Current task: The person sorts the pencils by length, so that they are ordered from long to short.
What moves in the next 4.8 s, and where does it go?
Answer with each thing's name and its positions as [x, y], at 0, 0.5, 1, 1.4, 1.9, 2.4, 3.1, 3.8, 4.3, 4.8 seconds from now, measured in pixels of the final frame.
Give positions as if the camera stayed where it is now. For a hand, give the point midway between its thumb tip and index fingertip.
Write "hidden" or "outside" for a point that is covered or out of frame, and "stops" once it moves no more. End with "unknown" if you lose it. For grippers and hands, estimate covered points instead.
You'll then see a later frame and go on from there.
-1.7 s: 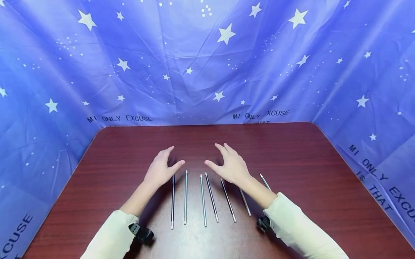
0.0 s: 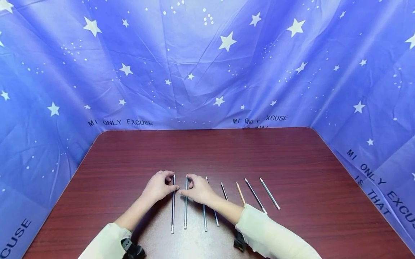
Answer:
dark blue pencil: [174, 204] [172, 203] [170, 202] [168, 200] [167, 197] [169, 194] [173, 191] [172, 179] [171, 170] [169, 163]
teal pencil: [186, 201] [186, 202] [188, 201] [188, 201] [188, 198] [189, 194] [192, 193] stops
left hand: [178, 182] [177, 181] [175, 180] [175, 178] [172, 175] [173, 173] [176, 170] [173, 158] [173, 150] [172, 146]
right hand: [185, 184] [185, 186] [186, 186] [187, 186] [186, 186] [189, 182] [192, 179] stops

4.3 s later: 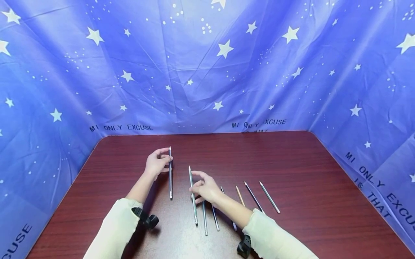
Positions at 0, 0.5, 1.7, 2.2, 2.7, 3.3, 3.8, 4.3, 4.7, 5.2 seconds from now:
teal pencil: [193, 195] [192, 195] [195, 192] [198, 189] [198, 184] [192, 174] [185, 169] [181, 164] stops
right hand: [193, 181] [193, 182] [196, 179] [198, 176] [199, 171] [193, 164] [186, 159] [182, 155] stops

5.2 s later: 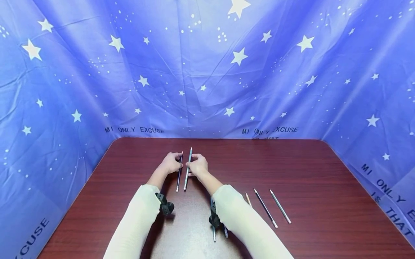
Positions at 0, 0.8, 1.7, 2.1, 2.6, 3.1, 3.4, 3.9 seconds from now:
right hand: [190, 161] [189, 163] [188, 163] [188, 163] [188, 164] [193, 162] [196, 161] [200, 161]

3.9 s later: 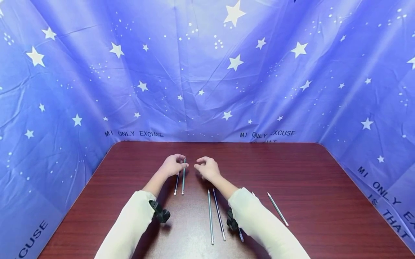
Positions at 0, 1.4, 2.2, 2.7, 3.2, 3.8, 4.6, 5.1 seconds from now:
teal pencil: [211, 217] [211, 217] [211, 217] [211, 217] [200, 214] [199, 214] [198, 211] [200, 209]
dark blue pencil: [219, 214] [219, 214] [219, 214] [219, 214] [216, 215] [215, 212] [215, 211] [215, 206]
left hand: [189, 162] [206, 183] [210, 200] [212, 200] [209, 199] [208, 198] [207, 195] [208, 193]
right hand: [198, 164] [215, 184] [218, 198] [217, 200] [215, 202] [216, 203] [216, 202] [217, 198]

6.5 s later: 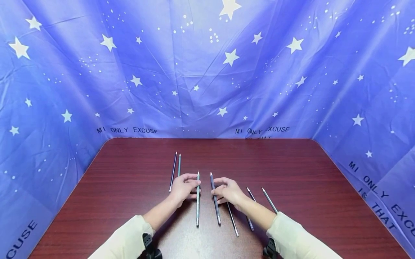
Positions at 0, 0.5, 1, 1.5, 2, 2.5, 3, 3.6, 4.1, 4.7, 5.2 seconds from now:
teal pencil: [198, 199] [195, 194] [195, 189] [192, 183] [191, 176] [188, 169] [188, 169] [190, 171] stops
left hand: [201, 180] [199, 176] [198, 171] [195, 165] [193, 160] [191, 153] [191, 155] [195, 158] stops

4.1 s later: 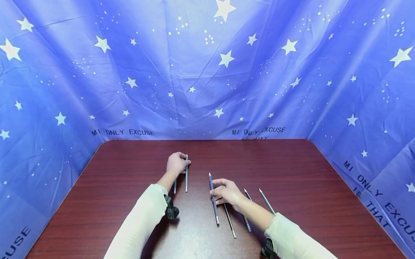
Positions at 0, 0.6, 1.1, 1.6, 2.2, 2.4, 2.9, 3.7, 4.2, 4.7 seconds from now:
dark blue pencil: [214, 199] [214, 199] [213, 197] [214, 194] [212, 187] [210, 185] [208, 181] [202, 176] [199, 174] [197, 173]
right hand: [214, 188] [214, 189] [213, 188] [214, 184] [212, 177] [210, 175] [208, 172] [203, 167] [200, 167] [198, 167]

